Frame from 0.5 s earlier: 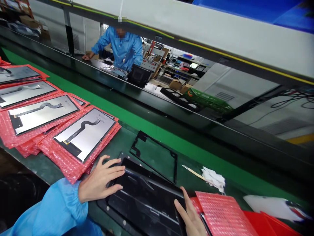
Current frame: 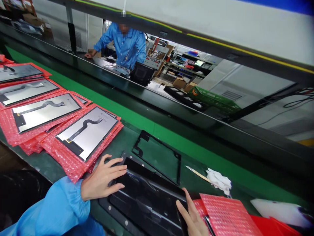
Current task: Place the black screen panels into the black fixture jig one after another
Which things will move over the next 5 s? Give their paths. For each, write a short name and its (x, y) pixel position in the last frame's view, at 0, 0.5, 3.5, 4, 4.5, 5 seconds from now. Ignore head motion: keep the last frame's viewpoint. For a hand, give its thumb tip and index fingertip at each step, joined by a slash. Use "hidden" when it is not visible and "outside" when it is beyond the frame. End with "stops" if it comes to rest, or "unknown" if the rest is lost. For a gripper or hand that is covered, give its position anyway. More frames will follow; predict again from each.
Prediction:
left hand: (123, 185)/(127, 172) (122, 185)/(127, 172) (124, 163)/(130, 153) (125, 162)/(129, 154) (128, 173)/(130, 157) (126, 176)/(128, 159)

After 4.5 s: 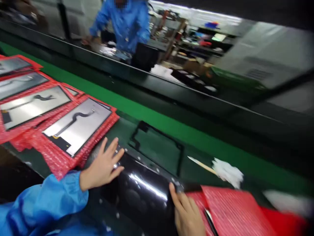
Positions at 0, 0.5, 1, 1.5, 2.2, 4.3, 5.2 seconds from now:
black screen panel: (143, 193) (133, 189) (120, 207) (120, 200) (122, 195) (128, 98) (128, 98)
thin black plastic frame: (157, 147) (157, 147) (157, 147) (157, 147) (157, 147) (156, 147) (131, 199)
red bubble wrap sleeve: (235, 213) (235, 213) (235, 213) (235, 213) (235, 213) outside outside
left hand: (122, 168)/(124, 151) (119, 170)/(122, 154) (114, 171)/(121, 154) (114, 171)/(120, 154) (95, 188)/(108, 170) (132, 147)/(142, 134) (96, 212)/(103, 197)

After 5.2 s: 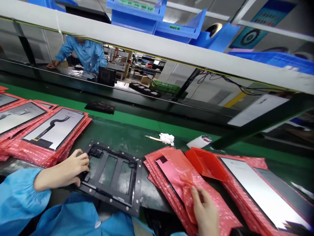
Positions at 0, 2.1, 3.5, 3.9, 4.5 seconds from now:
thin black plastic frame: (110, 172) (103, 162) (103, 162) hidden hidden

